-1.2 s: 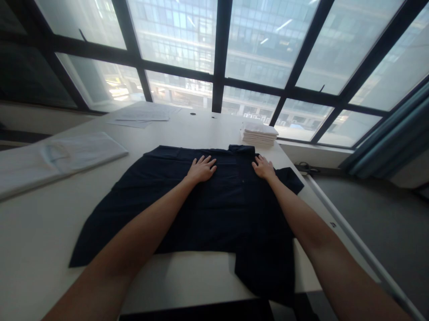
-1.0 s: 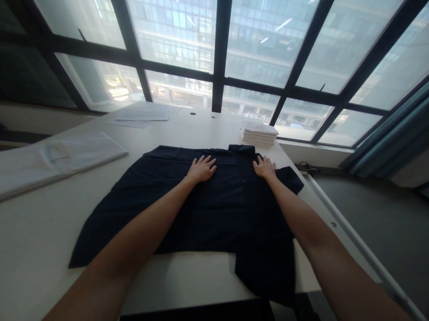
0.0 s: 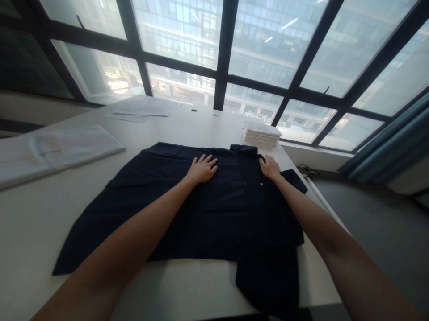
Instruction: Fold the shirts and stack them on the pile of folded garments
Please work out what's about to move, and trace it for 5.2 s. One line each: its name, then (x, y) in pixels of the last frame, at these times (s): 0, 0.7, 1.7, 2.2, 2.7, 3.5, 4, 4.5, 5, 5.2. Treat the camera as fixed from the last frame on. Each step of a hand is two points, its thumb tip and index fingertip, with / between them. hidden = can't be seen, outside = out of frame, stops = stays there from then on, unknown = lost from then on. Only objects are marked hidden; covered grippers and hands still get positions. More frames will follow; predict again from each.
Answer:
right hand: (261, 159)/(265, 155) (250, 146)/(250, 143) (241, 151)/(239, 158) (238, 174)/(239, 167) (236, 172)/(239, 165) (247, 170)/(247, 165) (286, 240)/(270, 225) (306, 302)/(276, 273) (282, 238)/(270, 237) (260, 206)/(256, 199)

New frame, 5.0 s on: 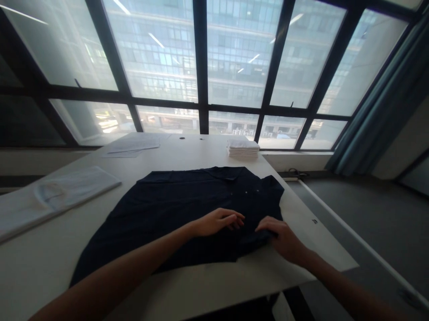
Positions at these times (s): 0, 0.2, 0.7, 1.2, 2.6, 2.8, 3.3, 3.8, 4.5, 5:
left hand: (238, 216)/(245, 219) (233, 205)/(238, 205) (229, 221)/(234, 204) (242, 227)/(245, 210) (242, 228)/(244, 208) (242, 228)/(244, 208) (241, 228)/(243, 206) (239, 227)/(240, 202) (239, 226)/(239, 202) (240, 227)/(242, 206)
right hand: (265, 234)/(255, 235) (245, 211)/(241, 205) (254, 221)/(250, 207) (239, 202)/(237, 191) (236, 202)/(233, 194) (236, 202)/(233, 194) (237, 200)/(238, 192) (238, 204)/(236, 191) (236, 206)/(233, 195) (248, 194)/(249, 184)

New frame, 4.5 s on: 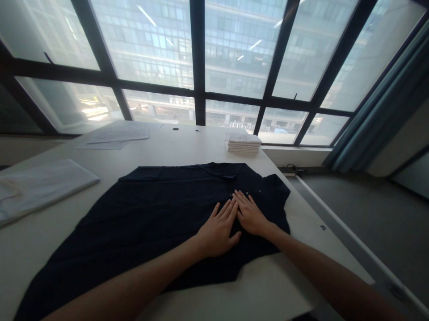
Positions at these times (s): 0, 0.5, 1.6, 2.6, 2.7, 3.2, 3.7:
right hand: (235, 209)/(232, 195) (249, 196)/(251, 183) (241, 202)/(243, 190) (235, 204)/(234, 192) (238, 202)/(238, 190) (244, 201)/(244, 190) (240, 205)/(233, 192)

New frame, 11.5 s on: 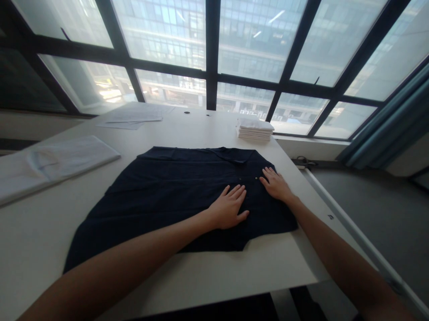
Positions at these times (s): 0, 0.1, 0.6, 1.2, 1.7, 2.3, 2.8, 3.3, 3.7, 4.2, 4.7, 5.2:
right hand: (260, 177)/(261, 170) (262, 176)/(263, 170) (256, 178)/(255, 169) (263, 176)/(265, 169) (256, 178)/(254, 169) (248, 190)/(241, 180) (252, 185)/(244, 174) (272, 169)/(268, 159) (271, 174)/(273, 167) (267, 176)/(267, 169) stops

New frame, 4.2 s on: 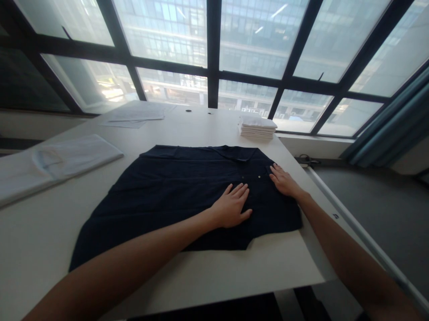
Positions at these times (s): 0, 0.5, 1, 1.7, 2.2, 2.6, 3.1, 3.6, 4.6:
right hand: (270, 175)/(270, 168) (270, 175)/(270, 167) (270, 174)/(270, 167) (265, 177)/(267, 168) (266, 177)/(267, 168) (263, 176)/(264, 167) (262, 178)/(263, 170) (261, 178)/(264, 172) (259, 181)/(264, 173)

